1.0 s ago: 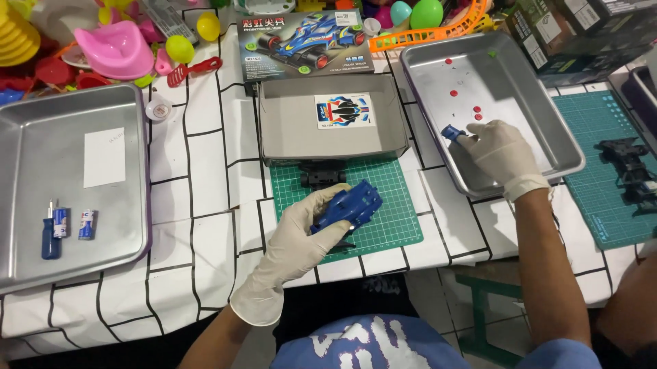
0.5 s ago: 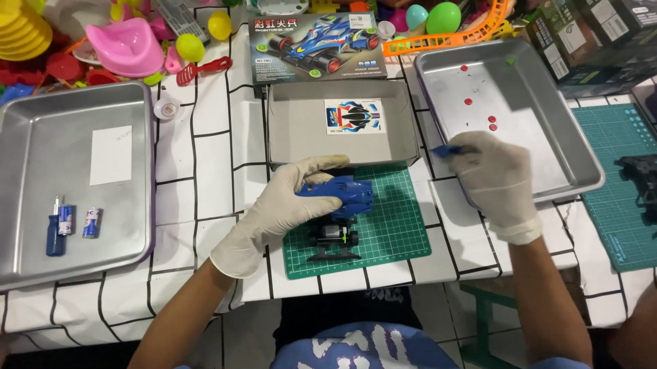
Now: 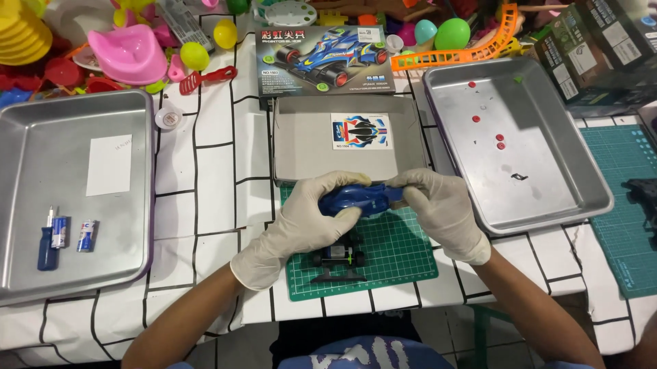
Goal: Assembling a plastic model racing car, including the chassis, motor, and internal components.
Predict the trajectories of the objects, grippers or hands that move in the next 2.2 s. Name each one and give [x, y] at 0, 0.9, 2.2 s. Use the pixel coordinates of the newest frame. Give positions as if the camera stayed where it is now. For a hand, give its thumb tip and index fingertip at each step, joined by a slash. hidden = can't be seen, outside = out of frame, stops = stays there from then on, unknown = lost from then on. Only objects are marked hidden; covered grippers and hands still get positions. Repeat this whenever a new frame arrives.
blue plastic car body shell: [355, 200] [348, 196] [357, 216]
small blue plastic spoiler piece: [395, 193] [379, 186] [375, 217]
left hand: [357, 212]/[369, 181] [361, 202]/[353, 200] [362, 210]/[366, 203]
right hand: [401, 195]/[389, 184] [378, 207]/[381, 187] [384, 217]/[385, 214]

